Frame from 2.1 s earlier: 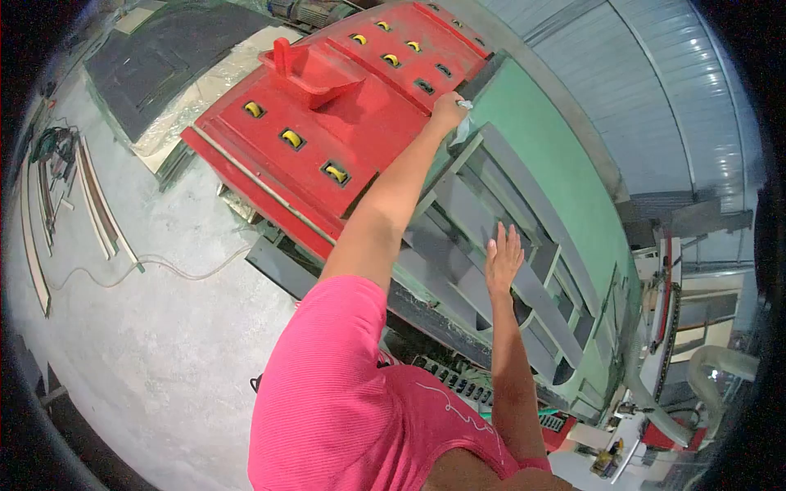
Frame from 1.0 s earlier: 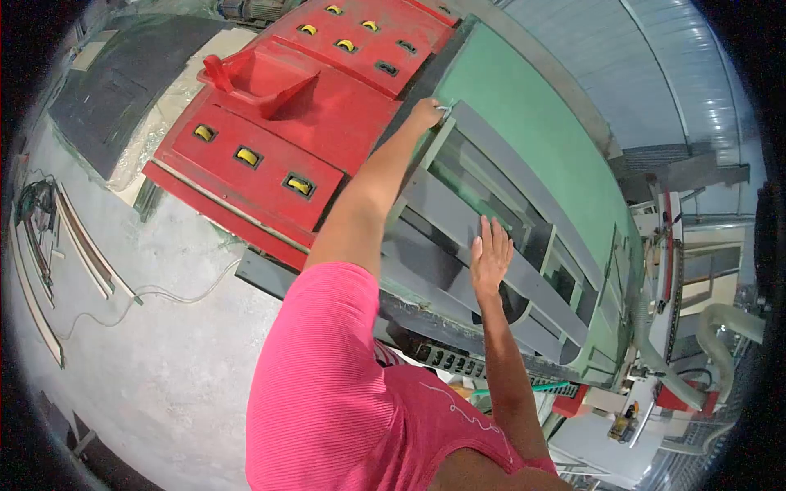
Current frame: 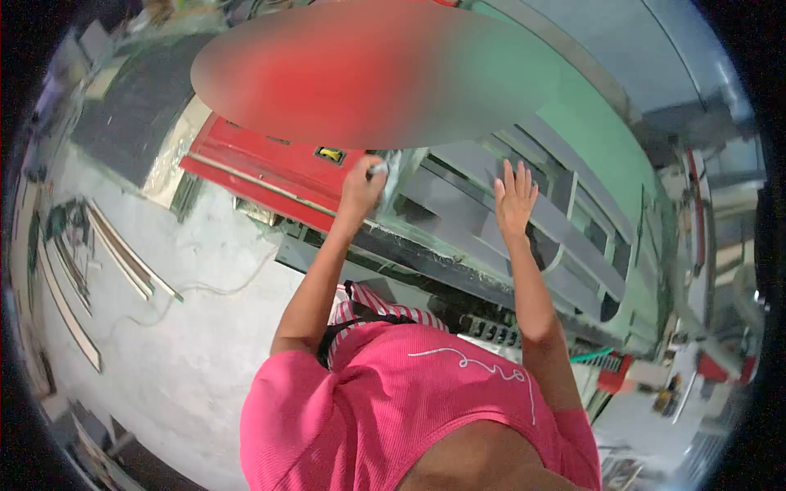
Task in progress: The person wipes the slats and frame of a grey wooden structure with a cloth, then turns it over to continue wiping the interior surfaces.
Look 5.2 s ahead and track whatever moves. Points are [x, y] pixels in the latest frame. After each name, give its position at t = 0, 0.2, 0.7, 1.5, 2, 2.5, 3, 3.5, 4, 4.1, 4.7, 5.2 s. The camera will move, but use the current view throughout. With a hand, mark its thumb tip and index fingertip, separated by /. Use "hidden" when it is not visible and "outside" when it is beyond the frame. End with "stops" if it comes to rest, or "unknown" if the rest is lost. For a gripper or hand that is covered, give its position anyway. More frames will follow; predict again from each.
light blue cloth: [387, 176] [411, 153] [435, 236] [518, 276] [564, 294] [579, 295] [599, 318] [630, 298] [602, 254] [611, 268] [614, 275] [561, 235]
left hand: [382, 172]/[379, 164] [404, 153]/[403, 144] [432, 230]/[432, 224] [471, 232]/[470, 216] [486, 236]/[494, 214] [492, 233]/[497, 212] [512, 218]/[507, 208] [512, 219]/[504, 203] [515, 221]/[507, 204] [515, 220]/[505, 204] [511, 217]/[502, 201] [518, 218]/[509, 204]
right hand: [499, 182]/[509, 164] [489, 207]/[503, 185] [437, 250]/[445, 219] [516, 289]/[524, 278] [545, 284]/[556, 278] [570, 297]/[575, 290] [595, 322]/[600, 318] [627, 303]/[633, 299] [600, 259]/[604, 253] [609, 275]/[615, 268] [612, 282]/[614, 274] [560, 245]/[558, 234]

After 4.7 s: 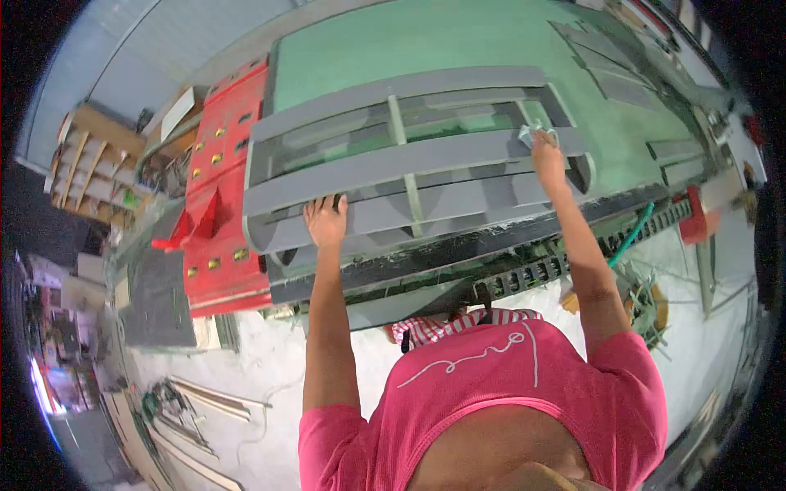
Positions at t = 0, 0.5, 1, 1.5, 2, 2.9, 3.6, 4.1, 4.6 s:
light blue cloth: [532, 136] [375, 176] [316, 203] [228, 213] [348, 162] [231, 183] [293, 103] [397, 85] [395, 80]
left hand: [342, 199]/[330, 194] [340, 198]/[328, 194] [333, 205]/[320, 194] [346, 208]/[336, 193] [340, 208]/[330, 194] [301, 216]/[295, 206] [308, 212]/[301, 203] [310, 211]/[303, 203] [316, 212]/[308, 202]
right hand: [536, 145]/[532, 135] [384, 184]/[370, 178] [318, 189]/[309, 181] [234, 209]/[229, 210] [361, 167]/[353, 160] [234, 172]/[226, 168] [299, 104]/[296, 96] [410, 83]/[404, 73] [407, 79]/[401, 73]

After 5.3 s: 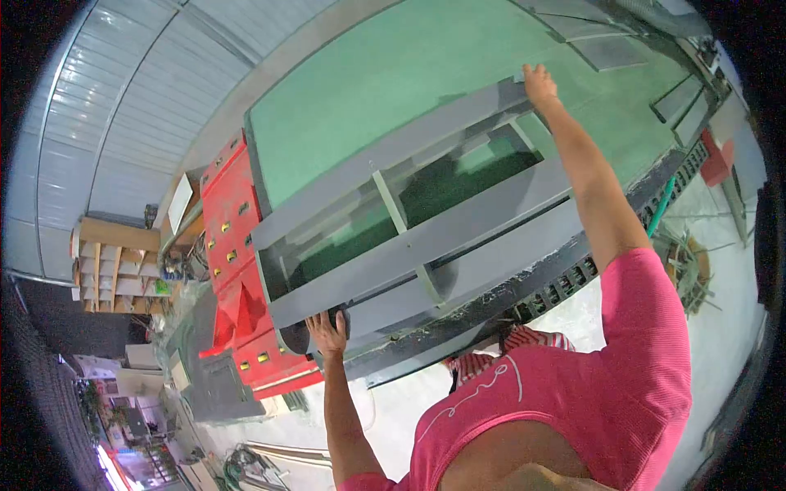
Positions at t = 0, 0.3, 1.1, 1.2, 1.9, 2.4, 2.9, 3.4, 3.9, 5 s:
light blue cloth: [519, 77] [564, 89] [493, 263] [468, 286] [459, 308] [488, 212] [509, 204] [486, 204] [367, 295] [379, 260]
right hand: [529, 77]/[526, 66] [564, 84]/[564, 74] [501, 265]/[496, 255] [480, 288]/[471, 283] [476, 314]/[461, 311] [503, 205]/[500, 190] [515, 212]/[515, 195] [487, 213]/[493, 191] [377, 299]/[371, 284] [387, 271]/[383, 250]

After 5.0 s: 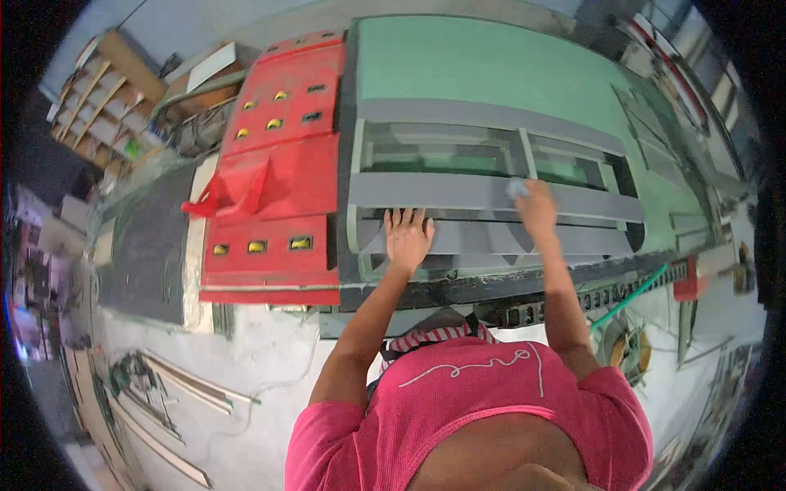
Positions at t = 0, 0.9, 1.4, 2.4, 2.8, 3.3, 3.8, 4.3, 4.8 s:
light blue cloth: [517, 189] [368, 107] [561, 119] [618, 141] [597, 129] [570, 161] [602, 157] [528, 145] [533, 149]
right hand: [517, 202]/[527, 183] [377, 109]/[376, 98] [566, 121]/[569, 116] [622, 144]/[622, 138] [602, 133]/[602, 124] [573, 162]/[574, 156] [599, 157]/[606, 154] [533, 149]/[534, 136] [538, 153]/[535, 146]

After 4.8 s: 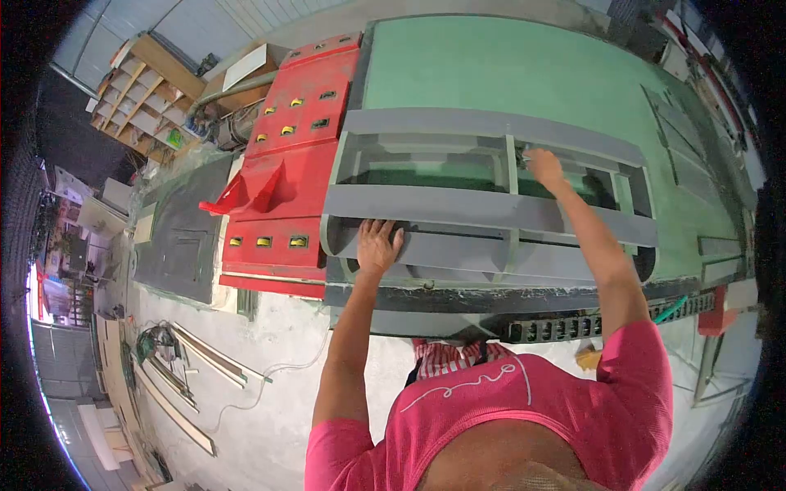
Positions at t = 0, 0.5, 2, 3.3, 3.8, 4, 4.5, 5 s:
light blue cloth: [524, 158] [390, 152] [484, 142] [459, 256] [410, 251] [464, 253] [344, 243] [363, 268]
left hand: [400, 231]/[392, 220] [394, 231]/[387, 219] [395, 230]/[389, 219] [397, 235]/[392, 223] [386, 238]/[385, 225] [385, 274]/[384, 258] [320, 306]/[318, 295] [347, 302]/[345, 294]
right hand: [529, 162]/[528, 155] [389, 157]/[393, 151] [486, 158]/[492, 150] [465, 282]/[466, 261] [423, 257]/[421, 249] [474, 260]/[474, 247] [351, 243]/[349, 233] [376, 281]/[367, 267]

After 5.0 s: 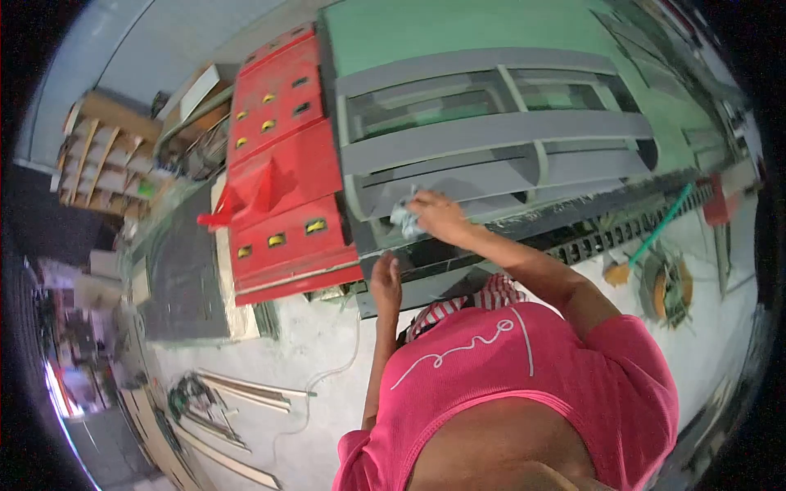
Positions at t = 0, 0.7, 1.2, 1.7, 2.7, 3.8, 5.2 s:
light blue cloth: [405, 217] [513, 212] [551, 159] [620, 153] [648, 148] [612, 146] [635, 175]
left hand: [395, 262]/[390, 255] [438, 171]/[431, 160] [448, 165]/[435, 156] [438, 166]/[425, 156] [441, 164]/[430, 158] [442, 163]/[430, 157] [437, 164]/[424, 161]
right hand: [423, 227]/[408, 215] [530, 219]/[527, 211] [553, 171]/[553, 166] [626, 161]/[628, 153] [654, 151]/[651, 145] [617, 149]/[615, 142] [639, 179]/[637, 170]

